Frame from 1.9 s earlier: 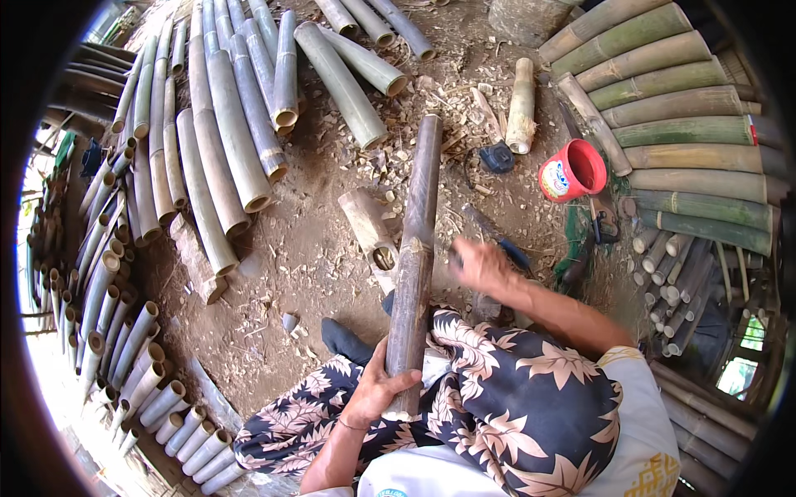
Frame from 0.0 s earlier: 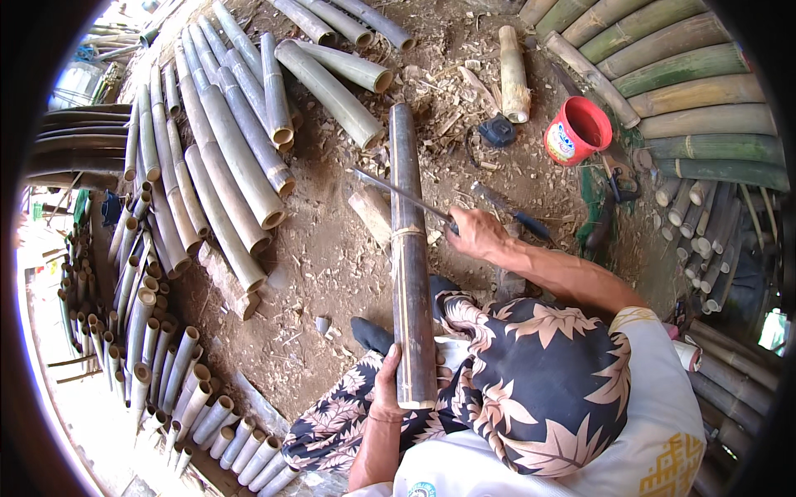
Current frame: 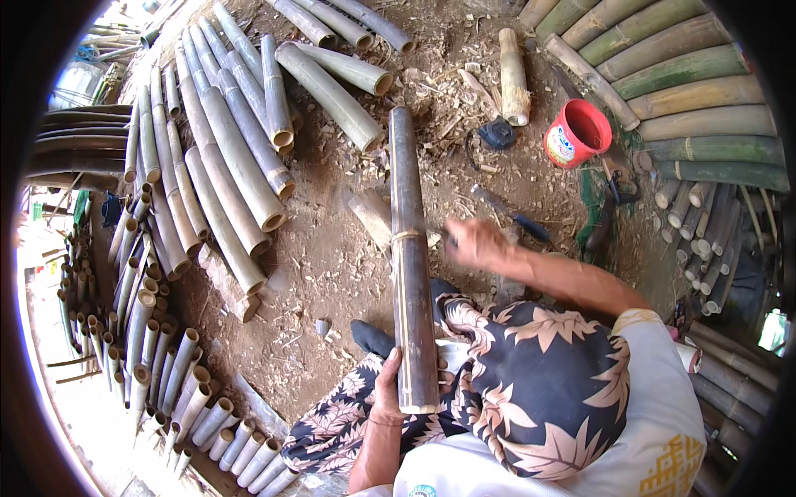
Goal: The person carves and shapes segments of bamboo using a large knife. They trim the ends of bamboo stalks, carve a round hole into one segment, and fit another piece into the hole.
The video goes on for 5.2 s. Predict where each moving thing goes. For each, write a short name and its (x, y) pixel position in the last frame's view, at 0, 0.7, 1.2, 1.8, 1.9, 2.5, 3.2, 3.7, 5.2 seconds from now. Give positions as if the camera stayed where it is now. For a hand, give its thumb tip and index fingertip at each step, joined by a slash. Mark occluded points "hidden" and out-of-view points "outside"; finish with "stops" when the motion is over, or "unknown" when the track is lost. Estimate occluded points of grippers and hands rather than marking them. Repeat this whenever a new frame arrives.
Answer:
large knife with dark handle: (433, 231) (395, 257) (379, 284) (391, 211) (385, 234) (378, 284) (381, 228) (438, 219) (388, 230)
left hand: (387, 350)/(433, 346) (392, 348)/(437, 345) (387, 349)/(437, 346) (381, 349)/(435, 343) (382, 352)/(436, 342) (380, 347)/(436, 341) (384, 344)/(433, 337) (391, 347)/(441, 337) (379, 337)/(423, 331)
right hand: (449, 242)/(455, 238) (438, 251)/(446, 246) (432, 261)/(442, 253) (436, 232)/(445, 227) (435, 249)/(443, 241) (431, 262)/(438, 256) (435, 244)/(443, 240) (450, 227)/(457, 221) (442, 241)/(448, 227)

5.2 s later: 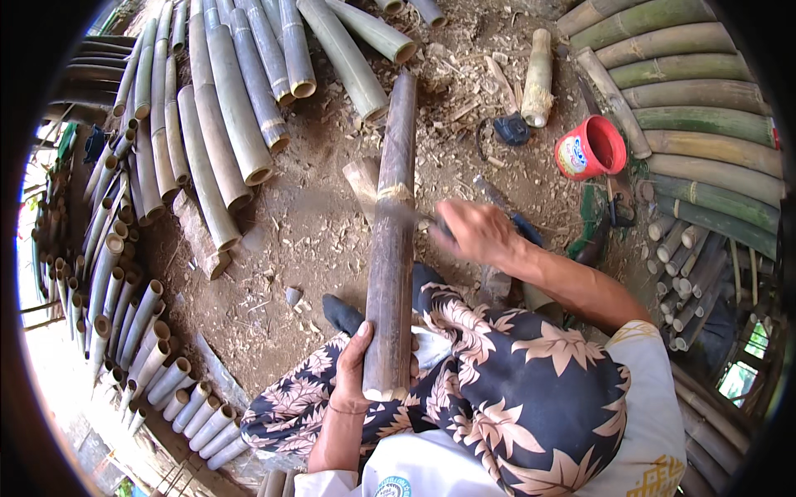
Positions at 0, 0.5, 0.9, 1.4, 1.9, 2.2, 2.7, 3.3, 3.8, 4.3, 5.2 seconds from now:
dark brown bamboo segment: (393, 226) (390, 217) (393, 223) (391, 221) (379, 225) (393, 223) (258, 93) (294, 42) stops
large knife with dark handle: (379, 209) (346, 223) (335, 293) (439, 223) (406, 178) (524, 133) (529, 169) (547, 192) (548, 190) (548, 190) (625, 179)
tan bamboo segment with a round hole: (363, 190) (363, 190) (363, 190) (363, 190) (363, 190) (363, 190) (363, 190) (395, 228) (348, 208) (364, 155) (345, 160)
left hand: (357, 324)/(403, 323) (353, 319)/(401, 319) (355, 313)/(404, 317) (362, 325)/(401, 319) (353, 335)/(383, 324) (397, 361)/(391, 326) (297, 172)/(281, 168) (370, 227)/(400, 209) (328, 232)/(331, 196) (344, 190)/(330, 150) (248, 245)/(235, 220)
right hand: (436, 231)/(446, 217) (419, 243)/(432, 228) (419, 266)/(431, 243) (434, 231)/(448, 219) (442, 222)/(449, 221) (521, 184)/(522, 186) (542, 216)/(554, 196) (553, 236)/(568, 217) (545, 276)/(556, 256) (553, 252)/(571, 235) (640, 198)/(644, 195)

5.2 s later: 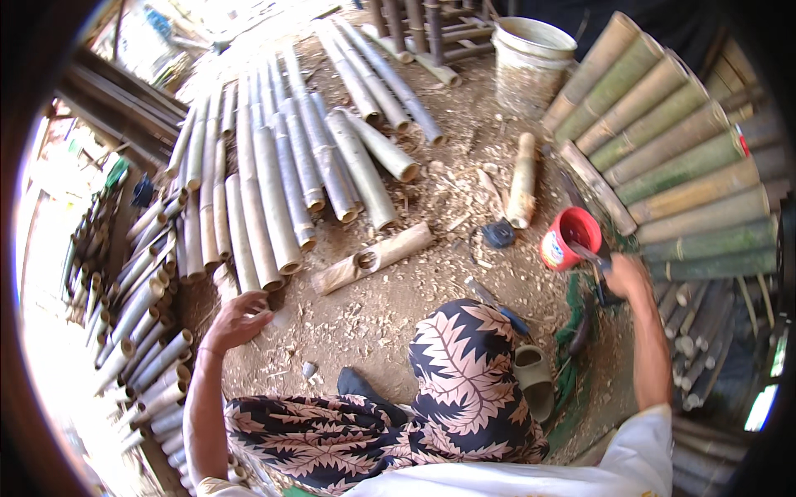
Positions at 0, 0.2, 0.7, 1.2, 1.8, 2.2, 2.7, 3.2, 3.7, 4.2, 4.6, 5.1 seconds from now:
large knife with dark handle: (592, 257) (578, 271) (528, 297) (524, 293) (516, 287) (509, 280) stops
pale grey-green bamboo tube: (361, 168) (361, 168) (361, 168) (353, 169) (352, 181) (364, 227) (372, 262) (376, 289) (344, 337) (366, 328) (360, 328) (382, 295)
green bamboo tube: (379, 147) (379, 147) (379, 147) (379, 147) (375, 159) (397, 214) (402, 248) (432, 226) (391, 300) (397, 308) (404, 291) (418, 285)
left hand: (273, 317)/(264, 297) (209, 383)/(196, 372) (255, 334)/(240, 326) (396, 220)/(364, 224) (360, 233)/(378, 234) (370, 280)/(383, 282) (378, 335)/(396, 332) (383, 327)/(413, 325) (354, 404)/(394, 384) (380, 397)/(401, 387) (371, 390)/(396, 381) (376, 356)/(405, 350)
right hand: (609, 271)/(614, 267) (598, 320)/(607, 298) (542, 337)/(552, 321) (412, 196)/(421, 158) (398, 197)/(413, 187) (418, 265)/(413, 271) (420, 308)/(417, 305) (477, 253)/(474, 251) (433, 346)/(421, 350) (420, 361)/(420, 350) (439, 331)/(421, 338) (443, 331)/(430, 328)

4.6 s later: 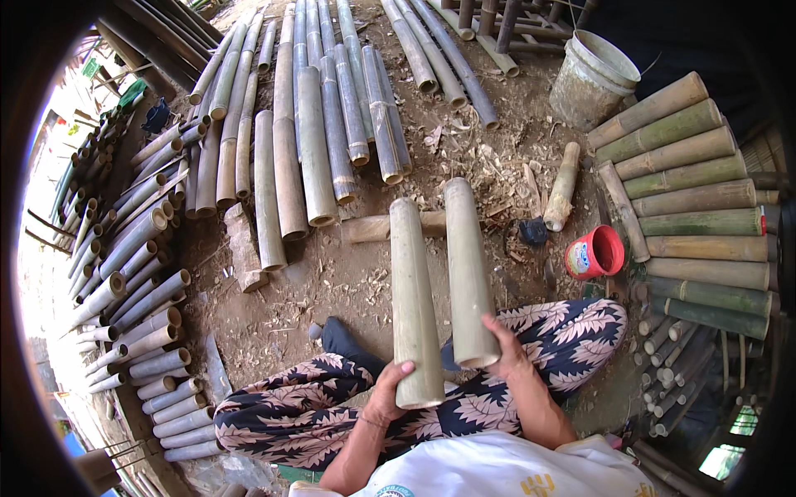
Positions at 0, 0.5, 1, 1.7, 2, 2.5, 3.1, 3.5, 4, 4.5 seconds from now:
pale grey-green bamboo tube: (413, 299) (443, 269) (445, 264) (452, 219) (426, 260) (422, 252) (422, 254) (421, 255) stops
green bamboo tube: (468, 271) (477, 267) (472, 260) (493, 221) (453, 256) (447, 261) (452, 262) (451, 262) (443, 265) (439, 263)
left hand: (409, 364)/(427, 357) (413, 329)/(435, 326) (420, 306)/(436, 302) (415, 207)/(453, 216) (423, 292)/(419, 293) (415, 308)/(413, 298) (423, 311)/(418, 301) (417, 307)/(414, 301) (420, 316)/(401, 304) (423, 315)/(405, 300)
right hand: (489, 315)/(462, 318) (488, 316)/(468, 309) (481, 298)/(462, 292) (521, 206)/(474, 227) (447, 288)/(449, 287) (433, 320)/(435, 315) (438, 311)/(444, 295) (435, 309)/(454, 293) (423, 322)/(457, 304) (424, 311)/(452, 294)

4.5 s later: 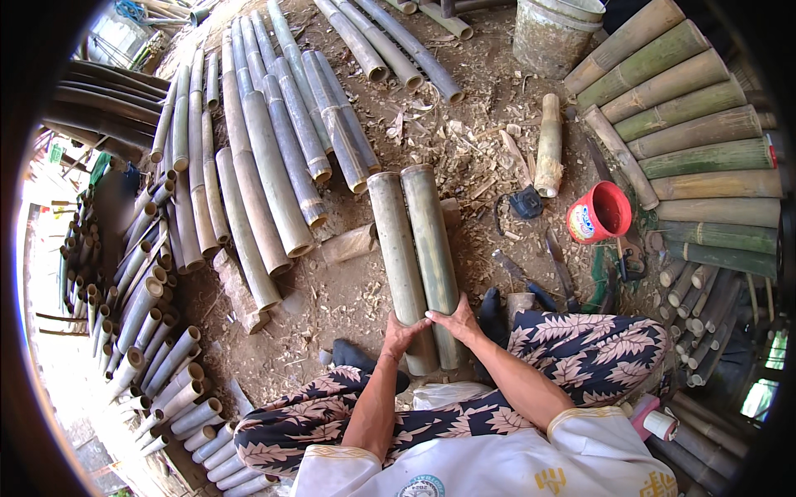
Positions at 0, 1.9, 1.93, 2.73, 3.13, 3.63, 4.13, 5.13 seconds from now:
pale grey-green bamboo tube: (402, 271) (378, 355) (379, 355) (370, 268) (390, 281) (387, 281) (408, 296) (412, 296)
green bamboo tube: (433, 263) (451, 305) (452, 305) (436, 242) (431, 263) (424, 267) (438, 228) (410, 132)
left hand: (428, 319)/(409, 304) (403, 376)/(366, 311) (404, 376)/(367, 312) (411, 319)/(381, 277) (403, 285)/(392, 267) (408, 289)/(388, 272) (422, 297)/(407, 290) (428, 302)/(411, 296)
right hand: (428, 315)/(455, 289) (430, 294)/(417, 266) (431, 291)/(417, 265) (431, 298)/(423, 251) (427, 283)/(423, 253) (423, 288)/(420, 263) (435, 237)/(437, 223) (448, 204)/(429, 179)

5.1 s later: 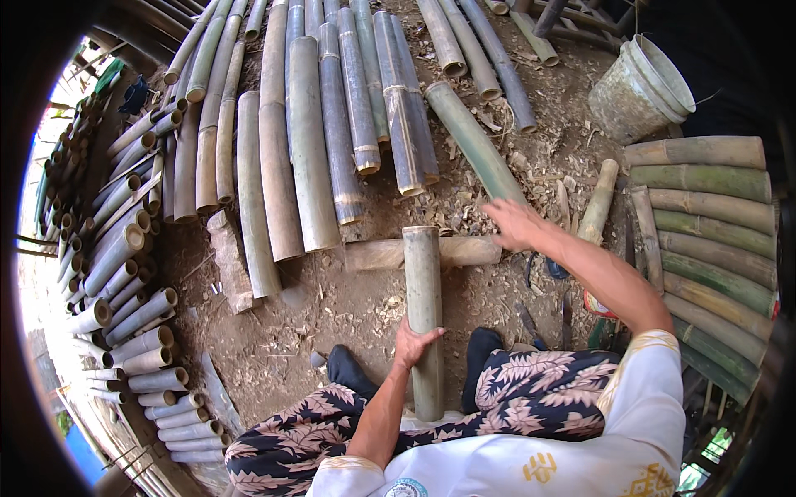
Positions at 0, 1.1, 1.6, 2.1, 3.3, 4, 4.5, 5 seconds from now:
pale grey-green bamboo tube: (425, 321) (426, 323) (417, 312) (428, 297) (443, 93) stops
green bamboo tube: (478, 149) (490, 165) (483, 246) (470, 283) (503, 276) (439, 271) (431, 309) (438, 330)
left hand: (441, 331)/(420, 315) (447, 334)/(431, 319) (410, 317)/(429, 308) (416, 295)/(432, 290) (439, 183)/(419, 184) (450, 292)/(442, 280) (445, 327)/(436, 310) (451, 353)/(438, 334)
right hand: (491, 239)/(480, 205) (502, 225)/(519, 194) (480, 331)/(506, 292) (473, 381)/(488, 325) (507, 361)/(486, 332) (453, 367)/(466, 316) (445, 383)/(445, 344) (470, 246)/(449, 229)

